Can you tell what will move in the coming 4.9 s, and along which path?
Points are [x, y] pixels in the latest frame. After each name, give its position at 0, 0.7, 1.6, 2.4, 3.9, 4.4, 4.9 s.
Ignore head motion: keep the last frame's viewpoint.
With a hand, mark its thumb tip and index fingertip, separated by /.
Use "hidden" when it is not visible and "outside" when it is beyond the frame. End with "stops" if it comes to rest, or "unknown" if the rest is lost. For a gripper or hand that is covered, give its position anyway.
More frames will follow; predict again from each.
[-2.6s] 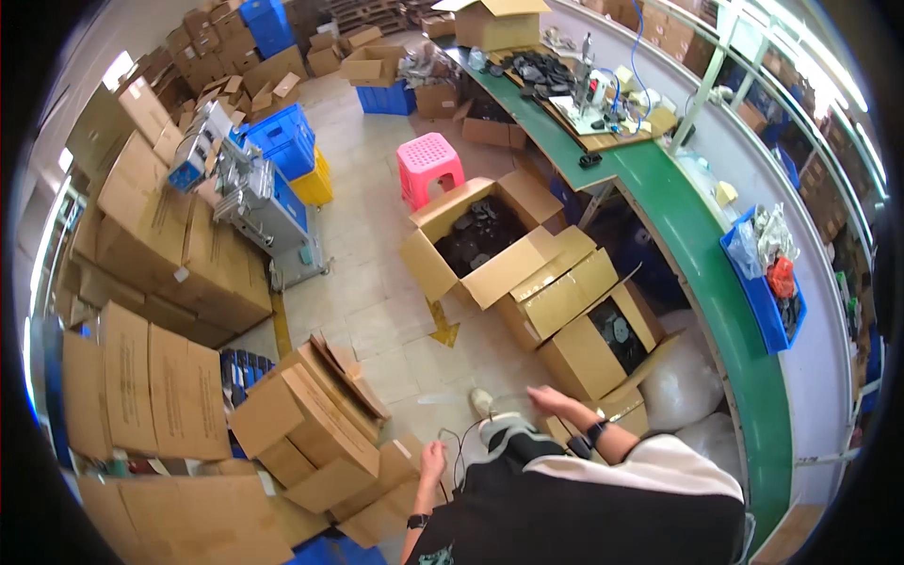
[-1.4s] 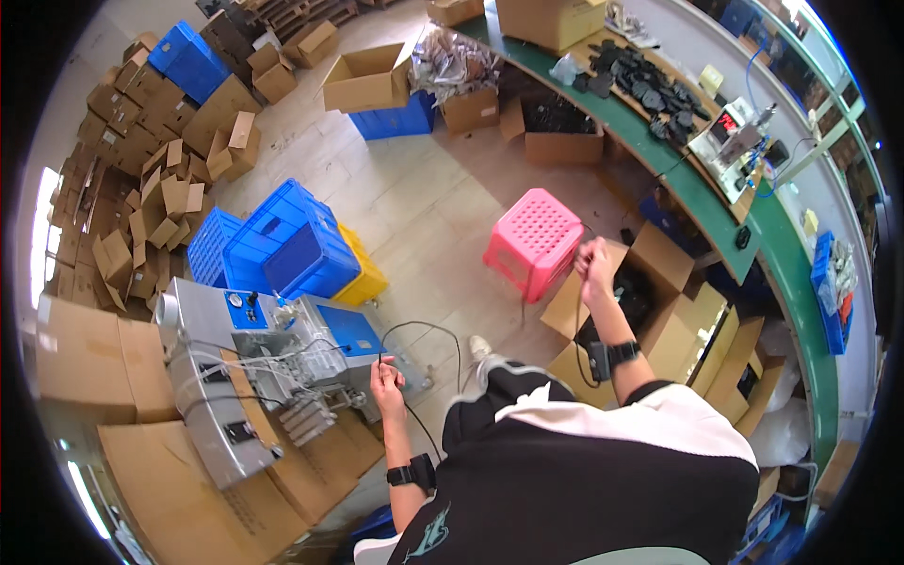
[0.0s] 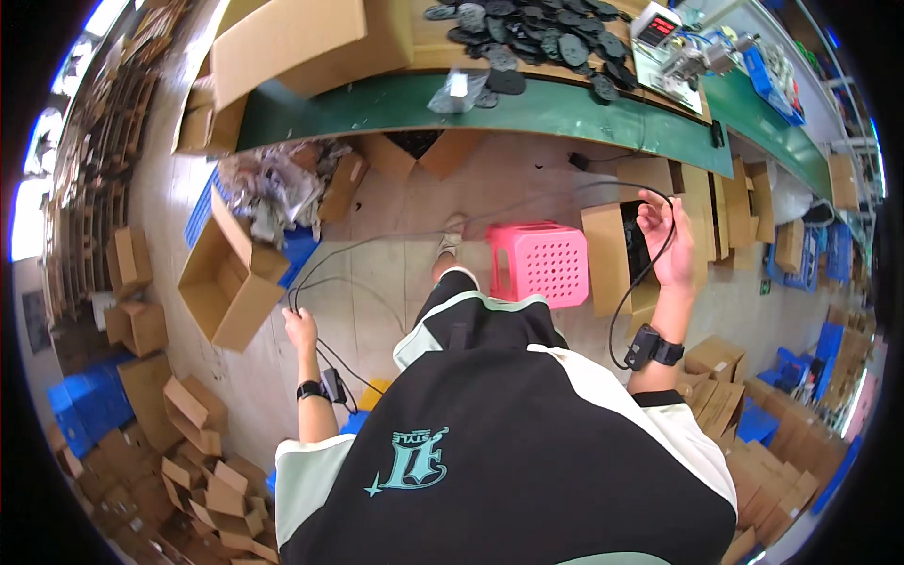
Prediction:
pink plastic stool: [541, 264] [541, 264] [541, 264] [525, 250] hidden [566, 204] [566, 204]
left hand: [301, 310]/[296, 314] [479, 170]/[477, 172] [535, 243]/[530, 251] [481, 257]/[484, 265] unknown
right hand: [681, 201]/[670, 226] [685, 198]/[672, 204] [582, 251]/[577, 257] [584, 265]/[576, 269] unknown

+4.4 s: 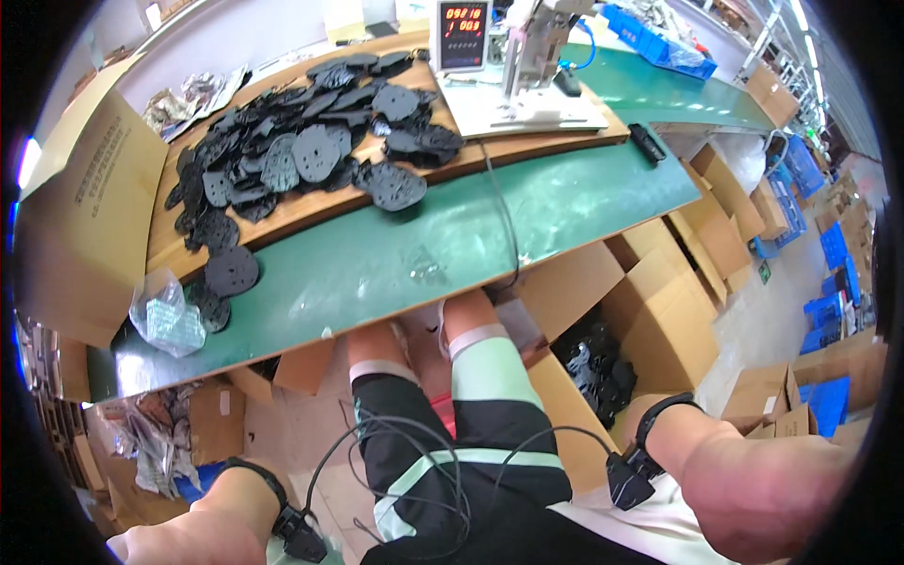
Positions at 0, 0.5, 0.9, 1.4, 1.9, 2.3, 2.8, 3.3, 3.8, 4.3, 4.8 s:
black oval plastic plate: [438, 138] [438, 138] [438, 138] [438, 138] [438, 138] [438, 138] [438, 138] [438, 138] [438, 138] [443, 136] [456, 209]
black oval plastic plate: [391, 185] [391, 185] [391, 185] [391, 185] [391, 185] [391, 185] [391, 185] [391, 185] [391, 185] [401, 180] [370, 169]

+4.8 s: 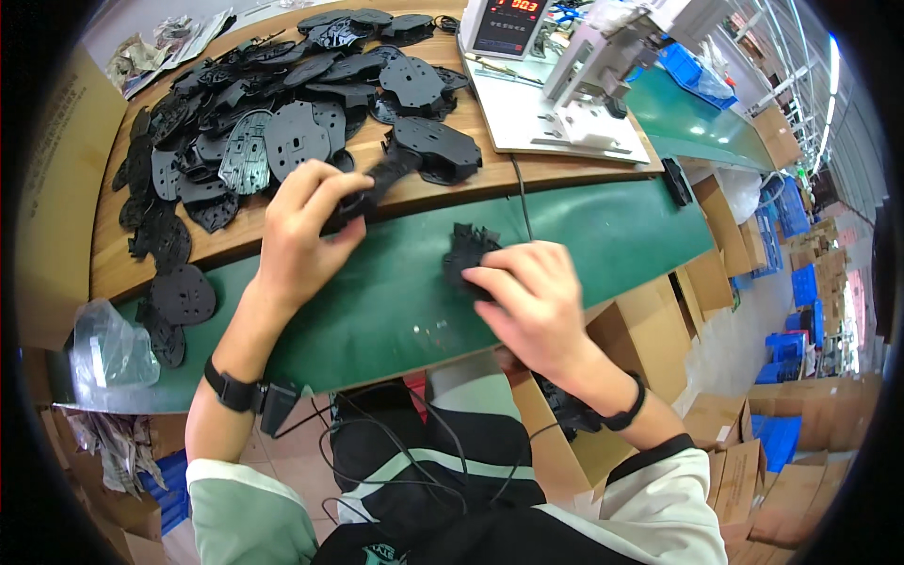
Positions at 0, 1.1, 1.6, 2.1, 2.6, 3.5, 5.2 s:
black oval plastic plate: [473, 258] [433, 293] [438, 293] [442, 325] [633, 194] [599, 124] [595, 129]
black oval plastic plate: [364, 191] [354, 176] [361, 175] [359, 177] [362, 185] [377, 194] [360, 185]
left hand: [351, 220]/[362, 184] [339, 177]/[345, 152] [343, 179]/[350, 156] [340, 182]/[348, 159] [347, 192]/[357, 168] [359, 202]/[371, 180] [343, 204]/[362, 167]
right hand: [487, 301]/[481, 276] [459, 321]/[442, 299] [460, 320]/[445, 296] [482, 343]/[463, 328] [637, 216]/[641, 200] [605, 151]/[596, 125] [605, 158]/[598, 132]

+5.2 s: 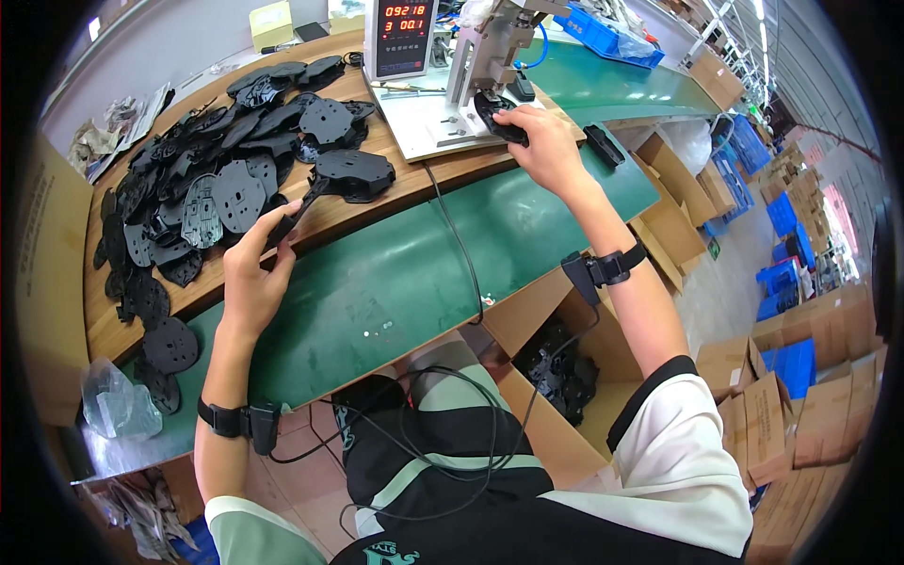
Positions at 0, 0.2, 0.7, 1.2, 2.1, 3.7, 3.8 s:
black oval plastic plate: [500, 117] [501, 118] [499, 118] [510, 114] [544, 374] hidden hidden
black oval plastic plate: [292, 219] [289, 216] [292, 209] [468, 129] [494, 112] [503, 103] [499, 102]
left hand: [284, 239]/[292, 203] [285, 237]/[290, 200] [281, 231]/[295, 197] [445, 160]/[479, 133] [495, 138]/[515, 119] [513, 141]/[534, 90] [508, 144]/[525, 93]
right hand: [516, 141]/[503, 120] [515, 141]/[502, 121] [513, 138]/[501, 119] [526, 132]/[514, 115] [540, 390]/[540, 382] [522, 144]/[517, 115] [521, 143]/[516, 116]

